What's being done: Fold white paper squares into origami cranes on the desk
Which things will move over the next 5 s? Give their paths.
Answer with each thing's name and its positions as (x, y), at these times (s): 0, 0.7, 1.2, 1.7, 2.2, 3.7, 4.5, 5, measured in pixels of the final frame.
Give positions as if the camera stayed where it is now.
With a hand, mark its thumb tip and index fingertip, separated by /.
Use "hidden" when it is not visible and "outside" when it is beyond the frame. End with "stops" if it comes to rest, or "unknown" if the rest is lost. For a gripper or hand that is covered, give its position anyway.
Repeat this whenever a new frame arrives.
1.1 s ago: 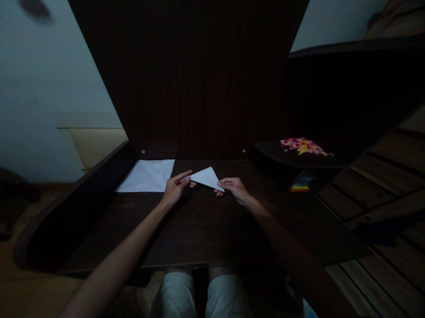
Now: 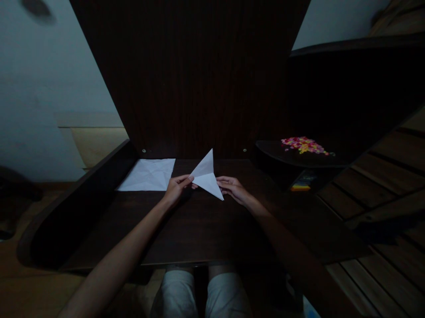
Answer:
white origami paper sheet: (207, 175) (210, 181) (211, 182) (204, 174) (204, 175) (208, 187) (206, 180) (204, 181)
left hand: (195, 178)/(198, 179) (200, 185)/(198, 177) (201, 188)/(200, 177) (197, 179)/(194, 183) (197, 179)/(195, 180) (206, 191)/(201, 178) (192, 183)/(183, 174) (188, 182)/(184, 169)
right hand: (217, 183)/(214, 182) (217, 182)/(218, 185) (217, 182)/(220, 184) (216, 186)/(217, 188) (216, 185)/(217, 187) (215, 189)/(219, 188) (225, 179)/(228, 179) (226, 180)/(227, 179)

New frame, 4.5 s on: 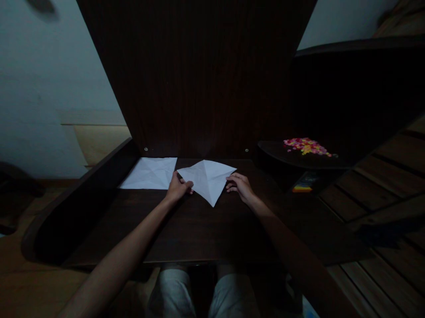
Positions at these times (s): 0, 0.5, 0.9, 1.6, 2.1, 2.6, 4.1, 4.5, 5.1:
left hand: (194, 183)/(184, 173) (190, 181)/(186, 168) (186, 182)/(191, 174) (199, 188)/(198, 181) (201, 188)/(200, 181) (194, 183)/(192, 173) (182, 173)/(181, 166) (182, 172)/(179, 165) (177, 169)/(180, 168)
right hand: (226, 179)/(230, 179) (227, 180)/(229, 179) (228, 179)/(228, 179) (228, 182)/(227, 180) (227, 179)/(226, 175) (230, 177)/(229, 174) (238, 171)/(238, 165) (239, 172)/(240, 166) (240, 167)/(239, 170)

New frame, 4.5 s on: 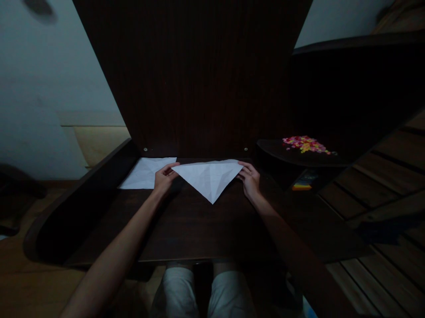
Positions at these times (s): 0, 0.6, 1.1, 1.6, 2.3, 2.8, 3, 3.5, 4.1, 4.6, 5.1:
white origami paper sheet: (210, 178) (212, 180) (211, 180) (207, 179) (206, 178) (206, 178) (205, 178) (202, 179) (203, 180) (203, 187) (206, 183)
left hand: (182, 172)/(179, 165) (177, 169)/(180, 167) (201, 189)/(201, 177) (211, 206)/(215, 195) (210, 205)/(213, 192) (209, 205)/(211, 189) (209, 204)/(208, 183) (209, 204)/(204, 176) (208, 198)/(211, 185) (210, 204)/(211, 188) (192, 182)/(194, 170)
right hand: (239, 171)/(239, 164) (239, 166)/(238, 168) (229, 174)/(237, 169) (223, 183)/(224, 177) (221, 181)/(221, 178) (219, 184)/(216, 180) (217, 187)/(213, 182) (219, 194)/(208, 184) (215, 196)/(210, 195) (215, 188)/(212, 180) (217, 188)/(216, 185)

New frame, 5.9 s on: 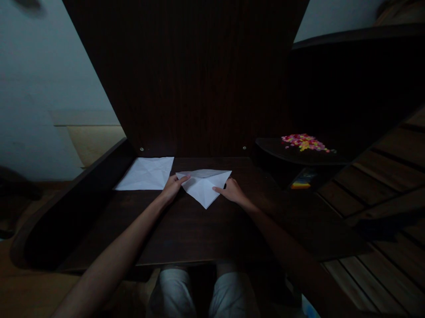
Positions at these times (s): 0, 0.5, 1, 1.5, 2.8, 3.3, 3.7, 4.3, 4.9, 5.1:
left hand: (190, 176)/(191, 175) (200, 187)/(200, 176) (202, 204)/(206, 184) (204, 202)/(208, 189) (203, 197)/(205, 187) (201, 194)/(202, 187) (202, 194)/(202, 187) (202, 194)/(199, 176) stops
right hand: (214, 188)/(215, 182) (214, 189)/(215, 183) (215, 188)/(218, 182) (216, 187)/(217, 180) (221, 179)/(219, 179) (212, 188)/(214, 188) (209, 192)/(213, 192) (209, 194)/(206, 188) (208, 191)/(204, 193) (206, 199)/(200, 193)

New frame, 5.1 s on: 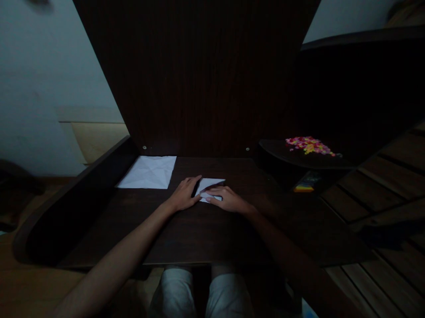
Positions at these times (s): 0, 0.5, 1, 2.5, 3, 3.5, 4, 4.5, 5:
right hand: (207, 199)/(201, 194) (216, 197)/(212, 199) (213, 192)/(209, 183) (209, 203)/(210, 180) (210, 204)/(210, 183) (211, 200)/(210, 186) (214, 193)/(211, 188) (215, 193)/(209, 186) (213, 191)/(211, 189)

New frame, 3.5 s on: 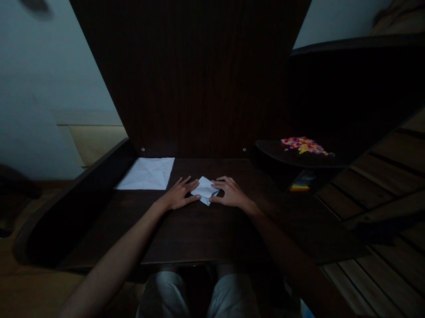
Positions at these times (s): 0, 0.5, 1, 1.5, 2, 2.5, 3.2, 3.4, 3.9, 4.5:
white origami paper sheet: (205, 190) (205, 191) (206, 193) (207, 196) (211, 197) (212, 195) (211, 198) (211, 198) (211, 196) (211, 195)
right hand: (209, 200)/(208, 187) (212, 193)/(209, 188) (214, 194)/(207, 187) (211, 191)/(209, 190) (212, 189)/(212, 187) (213, 189)/(215, 186) (212, 195)/(214, 189) (214, 195)/(214, 189) (210, 197)/(214, 187) (210, 203)/(212, 180)

